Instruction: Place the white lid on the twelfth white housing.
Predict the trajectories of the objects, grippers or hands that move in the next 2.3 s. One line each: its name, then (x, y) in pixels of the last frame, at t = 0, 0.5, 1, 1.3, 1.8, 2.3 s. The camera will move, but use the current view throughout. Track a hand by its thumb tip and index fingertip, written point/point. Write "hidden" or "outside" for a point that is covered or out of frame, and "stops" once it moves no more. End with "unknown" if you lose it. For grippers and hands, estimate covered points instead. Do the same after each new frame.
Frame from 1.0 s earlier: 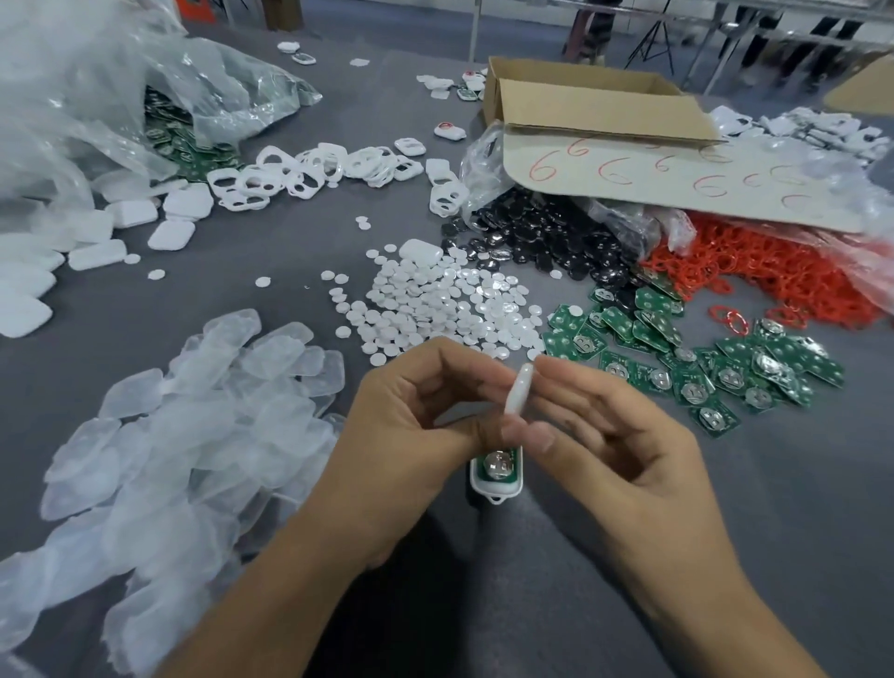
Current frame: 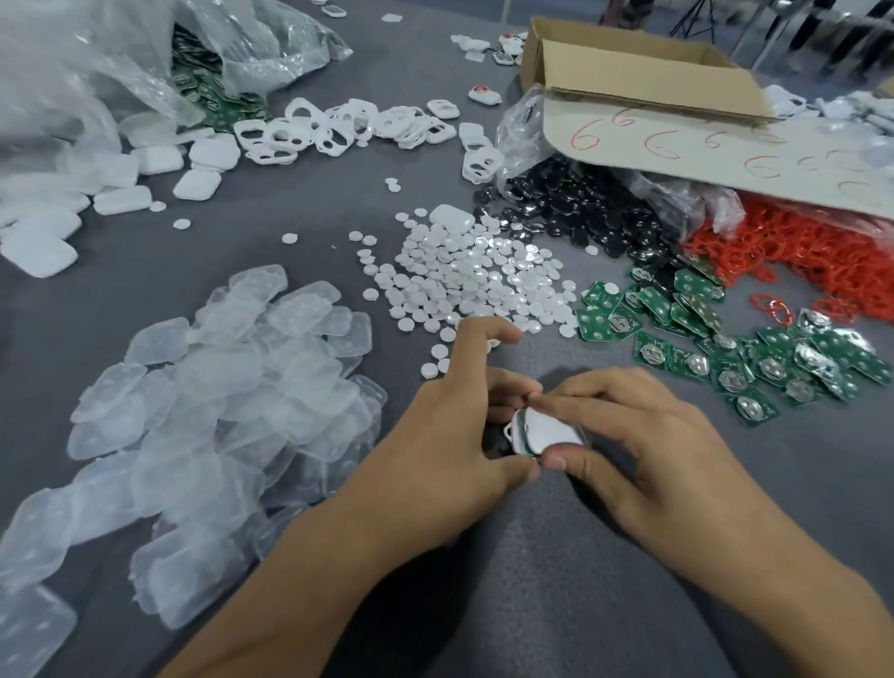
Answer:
white plastic lid: (550, 431) (544, 433) (544, 427) (561, 395) (553, 403) (564, 402)
white housing with green circuit board: (531, 433) (531, 435) (541, 434) (559, 399) (553, 394) (567, 397)
left hand: (535, 468)/(526, 347) (534, 466)/(521, 352) (531, 433)/(540, 408) (537, 411)/(548, 387) (534, 424)/(554, 391) (567, 410)/(571, 366)
right hand: (544, 462)/(531, 413) (531, 463)/(527, 420) (522, 473)/(542, 421) (558, 420)/(558, 387) (557, 421)/(568, 390) (580, 392)/(581, 387)

